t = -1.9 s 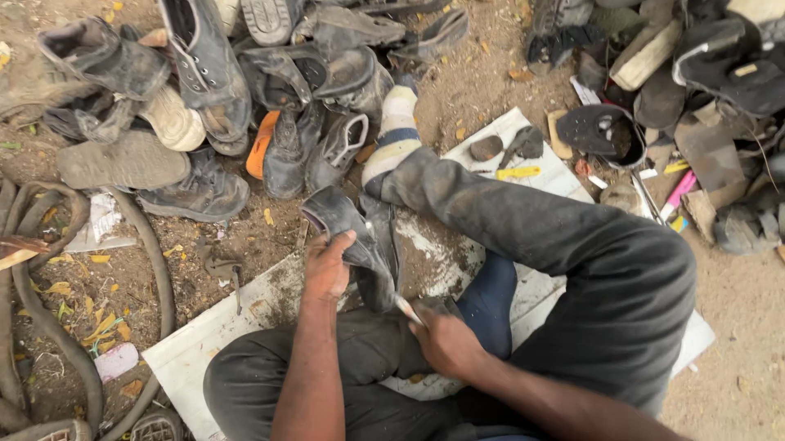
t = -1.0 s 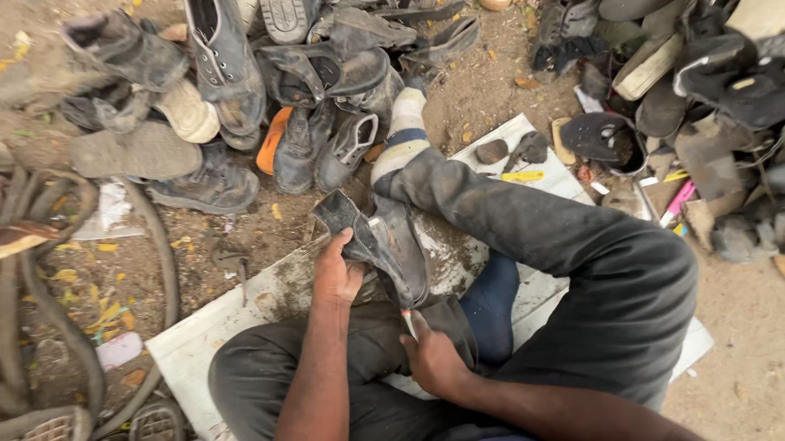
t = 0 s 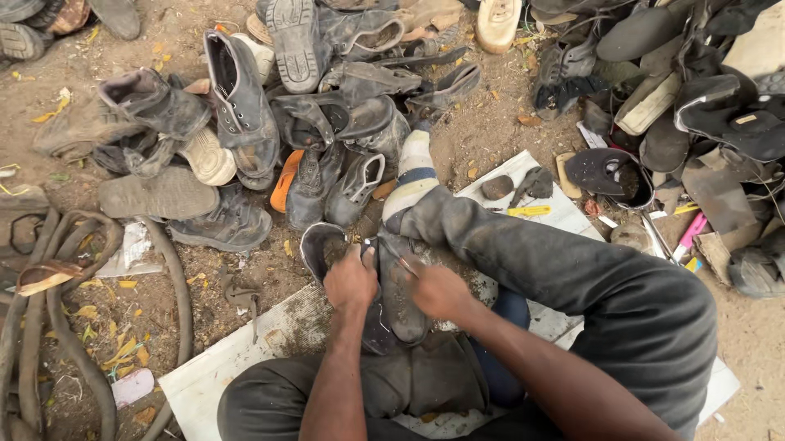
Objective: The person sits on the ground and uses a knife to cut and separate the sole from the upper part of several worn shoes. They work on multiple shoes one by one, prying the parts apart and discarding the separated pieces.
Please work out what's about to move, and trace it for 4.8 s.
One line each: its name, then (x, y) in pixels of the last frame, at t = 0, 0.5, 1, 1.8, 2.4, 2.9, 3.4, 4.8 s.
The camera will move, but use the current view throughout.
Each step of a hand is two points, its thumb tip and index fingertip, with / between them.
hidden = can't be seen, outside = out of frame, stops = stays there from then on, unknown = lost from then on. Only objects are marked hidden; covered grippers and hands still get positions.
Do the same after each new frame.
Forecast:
knife with orange-banded handle: (408, 267) (396, 267) (384, 262) (403, 335) (401, 343) (445, 308) (425, 280) (441, 313)
black leather shoe upper: (334, 257) (331, 260) (326, 267) (317, 334) (383, 395) (300, 389) (332, 274) hidden
dark grey shoe sole: (402, 292) (402, 292) (402, 292) (402, 292) (402, 292) (402, 292) (398, 291) (375, 279)
left hand: (371, 248)/(360, 252) (372, 251)/(361, 256) (366, 255)/(357, 256) (330, 298)/(324, 302) (380, 392)/(370, 394) (264, 394)/(256, 390) (395, 251)/(368, 241) (509, 217)/(491, 177)
right hand: (410, 270)/(408, 254) (393, 277)/(391, 261) (393, 280)/(391, 273) (416, 354)/(405, 333) (429, 347)/(398, 319) (469, 333)/(461, 315) (430, 297)/(437, 292) (448, 323)/(448, 311)

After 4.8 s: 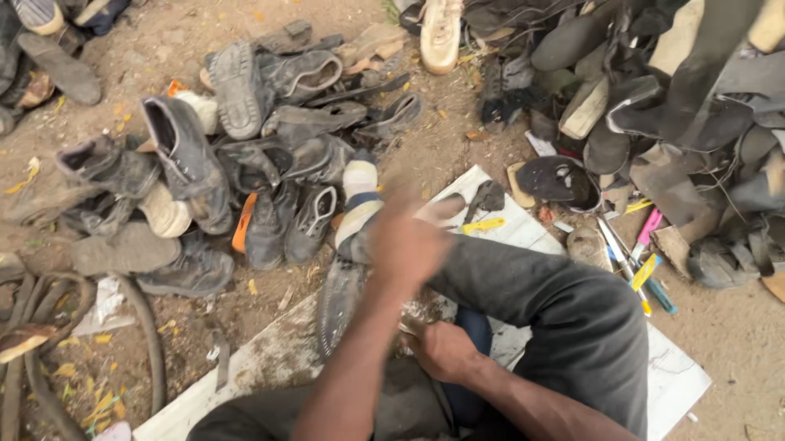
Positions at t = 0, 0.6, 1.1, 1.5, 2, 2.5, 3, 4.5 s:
knife with orange-banded handle: (407, 328) (436, 300) (389, 315) (386, 303) (413, 294) (421, 311) (375, 372) (351, 296)
dark grey shoe sole: (341, 300) (217, 343) hidden hidden hidden hidden hidden hidden
dusty black lace-up shoe: (188, 269) (188, 269) (187, 259) (220, 289) (291, 296) (300, 313) (317, 288) (299, 274)
left hand: (444, 231)/(425, 195) (283, 385)/(238, 347) (243, 281)/(219, 270) (264, 299)/(263, 303) (304, 316)/(278, 306) (324, 334)/(273, 292) (347, 305)/(305, 288) (324, 288)/(305, 288)
right hand: (414, 338)/(415, 326) (437, 320)/(440, 294) (397, 334)/(398, 314) (395, 322)/(394, 297) (421, 317)/(424, 292) (419, 323)/(421, 299) (396, 402)/(394, 361) (367, 314)/(370, 297)

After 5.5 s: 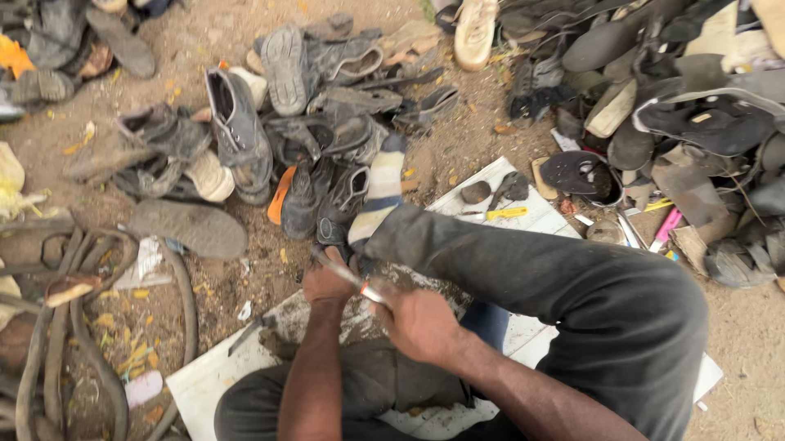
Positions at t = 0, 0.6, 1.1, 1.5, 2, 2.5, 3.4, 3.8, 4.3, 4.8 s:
knife with orange-banded handle: (359, 284) (384, 279) (386, 271) (386, 277) (354, 275) (345, 278) (358, 287) (384, 294) (378, 286) (387, 289)
dusty black lace-up shoe: (334, 245) (336, 259) (333, 258) (334, 260) (338, 269) (341, 267) (342, 269) (341, 266) stops
left hand: (357, 269)/(340, 266) (356, 293)/(331, 268) (346, 293)/(327, 274) (345, 289)/(339, 281) (352, 295)/(342, 283) (353, 297)/(349, 292) (367, 300)/(353, 293) (367, 299)/(352, 288) (357, 287)/(350, 286) (363, 288)/(356, 286)
right hand: (378, 309)/(377, 282) (395, 299)/(391, 278) (400, 292)/(402, 279) (401, 299)/(399, 277) (373, 290)/(369, 270) (366, 295)/(360, 272) (399, 306)/(380, 275) (410, 310)/(398, 283) (392, 297)/(394, 292) (397, 294)/(400, 298)

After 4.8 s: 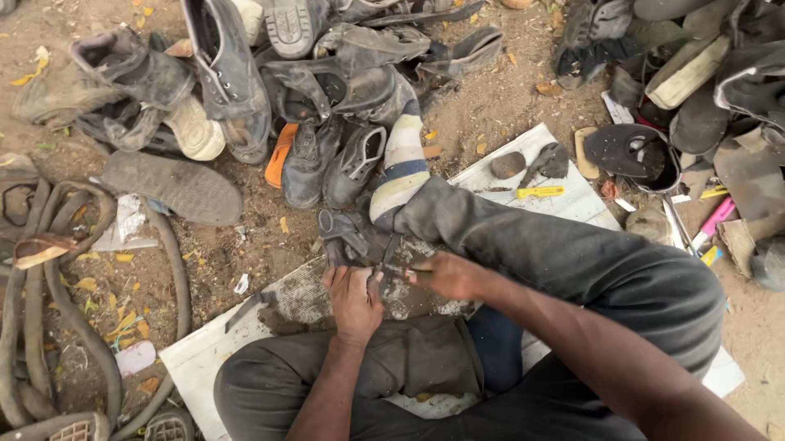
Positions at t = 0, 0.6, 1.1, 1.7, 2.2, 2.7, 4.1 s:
knife with orange-banded handle: (402, 271) (413, 275) (406, 294) (426, 297) (436, 292) (434, 298) (456, 286)
dusty black lace-up shoe: (353, 241) (362, 244) (361, 254) (374, 262) (378, 261) (380, 257) (427, 254)
left hand: (378, 272)/(371, 271) (384, 274)/(375, 273) (395, 280)/(384, 278) (416, 278)/(402, 287) (419, 289)/(414, 284) (423, 283)/(415, 279) (434, 247)/(432, 247)
right hand: (413, 278)/(415, 279) (412, 278)/(424, 281) (421, 317)/(425, 313) (431, 305)/(436, 303) (440, 300)/(442, 289) (446, 333)/(451, 317) (447, 314)/(457, 300)

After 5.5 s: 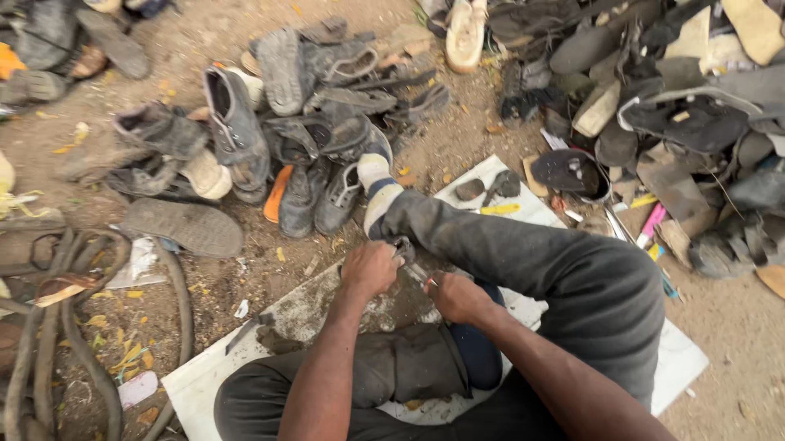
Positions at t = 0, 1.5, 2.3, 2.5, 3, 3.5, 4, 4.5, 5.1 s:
knife with orange-banded handle: (420, 274) (405, 298) (388, 315) (384, 304) (398, 309) (385, 295) (387, 308) (481, 220) (649, 62)
dusty black lace-up shoe: (390, 254) (345, 294) (331, 284) (334, 281) (341, 301) (336, 283) (342, 278) (362, 283) (366, 256)
left hand: (395, 260)/(387, 262) (392, 276)/(378, 257) (369, 265)/(360, 274) (360, 262)/(356, 271) (390, 275)/(365, 272) (370, 280)/(356, 288) (365, 277)/(347, 289) (386, 324)/(371, 280) (397, 257)/(369, 258)
right hand: (425, 293)/(433, 292) (408, 309)/(415, 304) (390, 330)/(396, 332) (388, 329)/(395, 328) (408, 314)/(417, 321) (390, 310)/(392, 313) (384, 324)/(386, 316) (624, 179)/(626, 180) (675, 119)/(669, 117)

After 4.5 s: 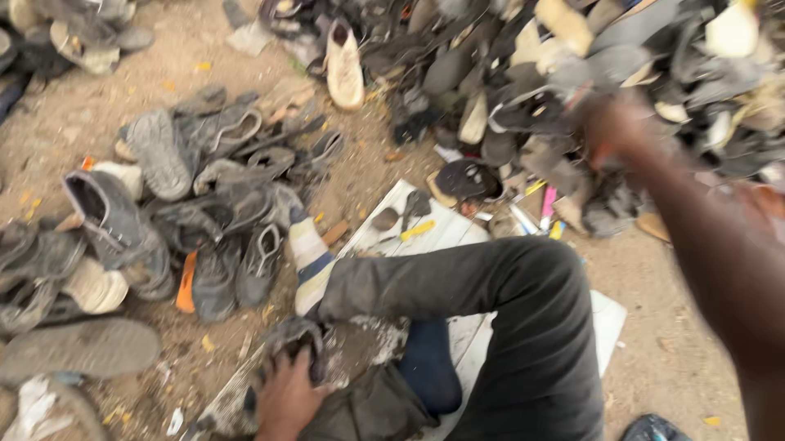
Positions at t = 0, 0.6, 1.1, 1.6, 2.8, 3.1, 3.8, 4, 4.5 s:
knife with orange-banded handle: (390, 254) (484, 83) (334, 337) (322, 333) hidden hidden (341, 372) (324, 370) (344, 406)
dusty black lace-up shoe: (292, 353) (291, 322) (289, 349) (283, 341) (291, 350) (288, 351) (286, 350) (284, 359) (283, 363)
left hand: (328, 387)/(301, 346) (322, 313)/(295, 321) (287, 328)/(278, 328) (292, 328)/(281, 327) (296, 339)/(286, 342) (298, 343)/(291, 343) (289, 349)/(289, 345) (289, 352)/(289, 353) (280, 362)/(284, 380)
right hand: (506, 179)/(509, 178) (520, 126)/(516, 125) (337, 349)/(338, 343) (324, 339)/(327, 338) (348, 388)/(351, 383) (348, 391)/(348, 381) (345, 381)/(340, 360) (361, 403)/(361, 397) (350, 418)/(346, 390)

